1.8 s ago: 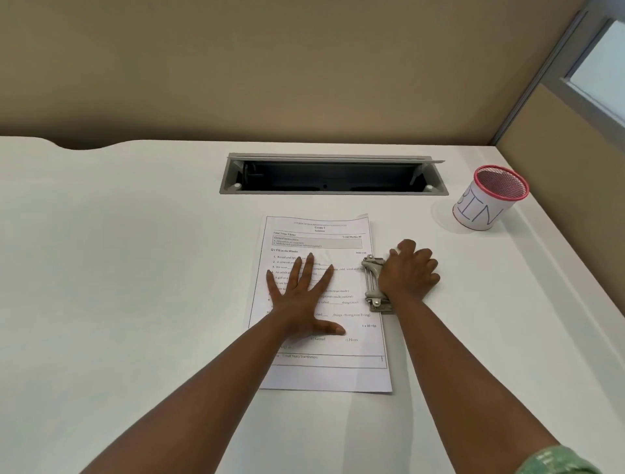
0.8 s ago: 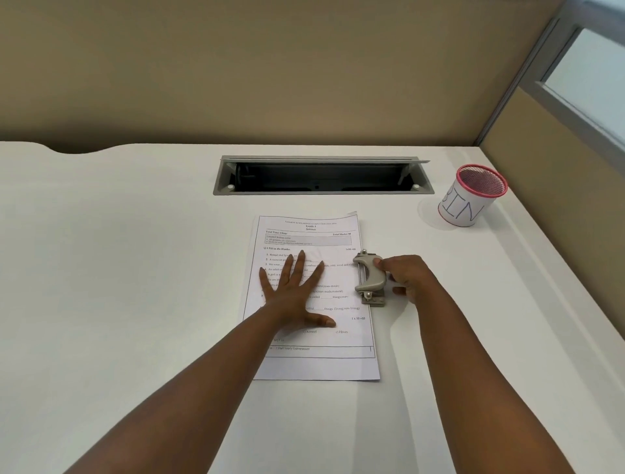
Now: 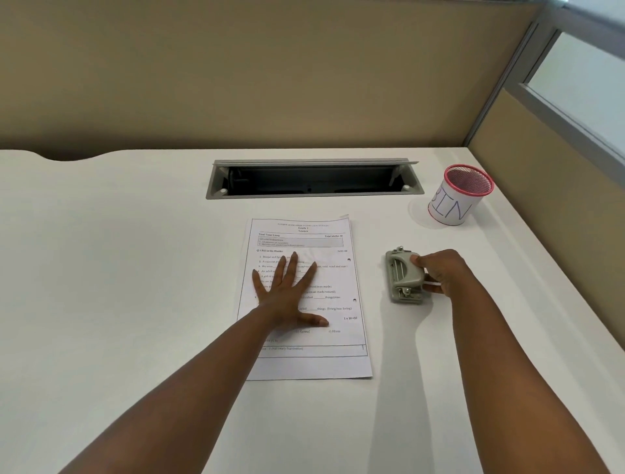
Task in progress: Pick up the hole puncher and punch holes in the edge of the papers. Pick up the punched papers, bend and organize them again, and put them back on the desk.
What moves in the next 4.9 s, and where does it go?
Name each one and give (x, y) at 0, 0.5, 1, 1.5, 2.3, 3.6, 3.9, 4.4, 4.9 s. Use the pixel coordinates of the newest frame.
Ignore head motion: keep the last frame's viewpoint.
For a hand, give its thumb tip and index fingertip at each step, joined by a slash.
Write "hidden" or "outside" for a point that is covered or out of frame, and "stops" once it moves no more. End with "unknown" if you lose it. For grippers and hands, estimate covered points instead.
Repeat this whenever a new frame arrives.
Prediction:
stack of printed papers: (302, 294) (302, 294) (302, 294) (305, 285) (276, 192) (269, 206) (279, 221) (261, 226) (266, 221)
left hand: (327, 325)/(313, 262) (327, 324)/(312, 261) (327, 323)/(307, 258) (314, 285)/(268, 241) (228, 202)/(229, 190) (226, 224)/(222, 209) (153, 201)/(180, 205) (196, 249)/(186, 231) (209, 248)/(201, 230)
right hand: (409, 259)/(419, 264) (412, 252)/(424, 260) (337, 278)/(355, 281) (342, 273)/(346, 282) (337, 219)/(334, 209) (321, 264)/(332, 248) (343, 249)/(356, 245) (325, 246)/(334, 236) (322, 256)/(331, 245)

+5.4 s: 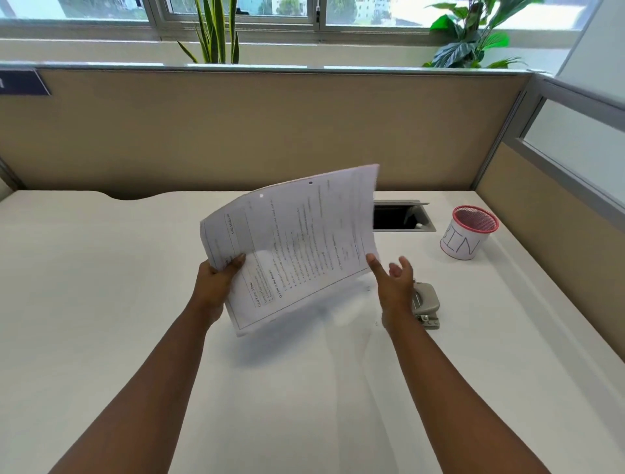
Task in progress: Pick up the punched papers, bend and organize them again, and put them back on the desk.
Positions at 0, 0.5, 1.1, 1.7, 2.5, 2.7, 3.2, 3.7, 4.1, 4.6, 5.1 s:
stack of printed papers: (295, 246) (318, 245) (310, 232) (309, 240) (294, 237) (306, 241) (296, 244) (301, 257) (299, 248) (306, 249) (317, 256)
left hand: (243, 254)/(244, 246) (265, 274)/(265, 262) (272, 242)/(276, 237) (274, 250)/(276, 242) (268, 253)/(263, 243) (213, 235)/(230, 230) (239, 256)/(232, 241) (249, 264)/(242, 248) (240, 251)/(237, 244) (268, 273)/(259, 270) (227, 258)/(245, 265)
right hand: (367, 255)/(396, 256) (339, 278)/(345, 267) (347, 253)/(349, 246) (344, 264)/(348, 255) (344, 280)/(346, 274) (365, 268)/(369, 260) (360, 267)/(361, 256) (356, 281)/(360, 270) (364, 263)/(386, 251) (337, 272)/(332, 278) (352, 281)/(349, 278)

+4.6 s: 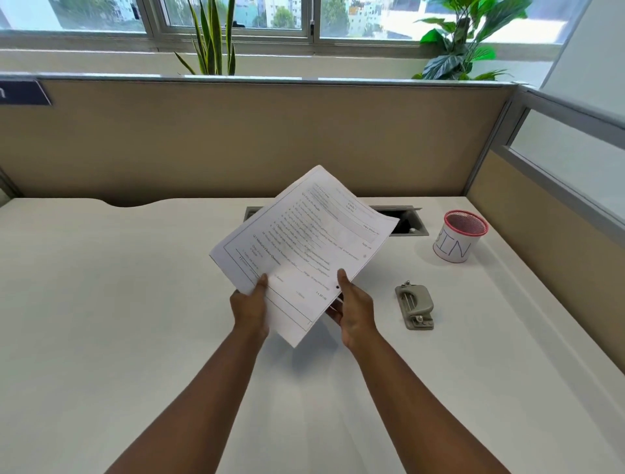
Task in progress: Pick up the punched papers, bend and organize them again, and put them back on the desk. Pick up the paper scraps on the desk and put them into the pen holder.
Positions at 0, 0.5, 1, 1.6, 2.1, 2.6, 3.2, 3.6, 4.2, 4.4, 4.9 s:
stack of printed papers: (304, 252) (314, 259) (250, 254) (204, 253) (202, 256) (202, 255) (199, 254) (191, 253) stops
left hand: (267, 276)/(258, 274) (227, 262)/(244, 269) (191, 276)/(185, 269) (146, 267)/(142, 262) (149, 265)/(145, 261) (150, 268)/(150, 271) (174, 271)/(156, 260) (272, 296)/(271, 279) (295, 304)/(294, 289) stops
right hand: (334, 275)/(329, 281) (348, 284)/(346, 281) (283, 276)/(282, 271) (227, 267)/(232, 267) (226, 263)/(231, 264) (236, 264)/(236, 270) (281, 263)/(277, 262) (356, 277)/(348, 274) (370, 294)/(359, 291) (372, 301)/(366, 304) (386, 322)/(380, 324)

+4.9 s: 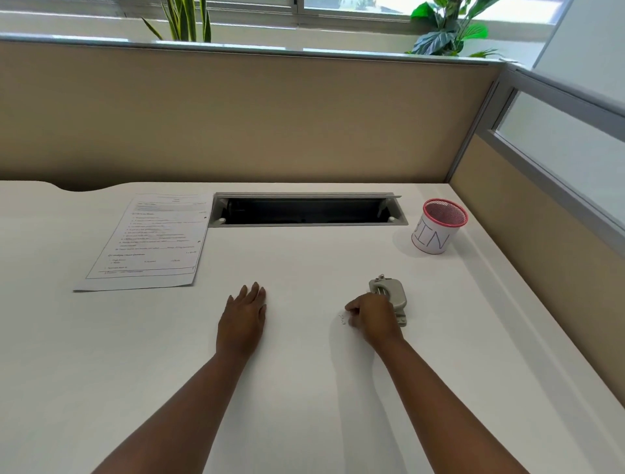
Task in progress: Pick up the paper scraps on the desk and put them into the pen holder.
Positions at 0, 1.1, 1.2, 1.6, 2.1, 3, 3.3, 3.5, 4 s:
tiny paper scraps: (344, 321) (335, 315) (333, 314) (358, 286) (393, 253) (445, 203) stops
left hand: (259, 303)/(261, 285) (258, 307)/(259, 287) (259, 307)/(260, 287) (253, 308)/(253, 285) (316, 270)/(322, 242) (414, 239)/(435, 208) stops
right hand: (357, 318)/(350, 321) (352, 313)/(339, 310) (351, 328)/(341, 323) (363, 291)/(355, 289) (391, 257)/(388, 255) (451, 201)/(445, 201) (451, 203)/(445, 201) (452, 206)/(446, 204) (451, 202)/(450, 203)

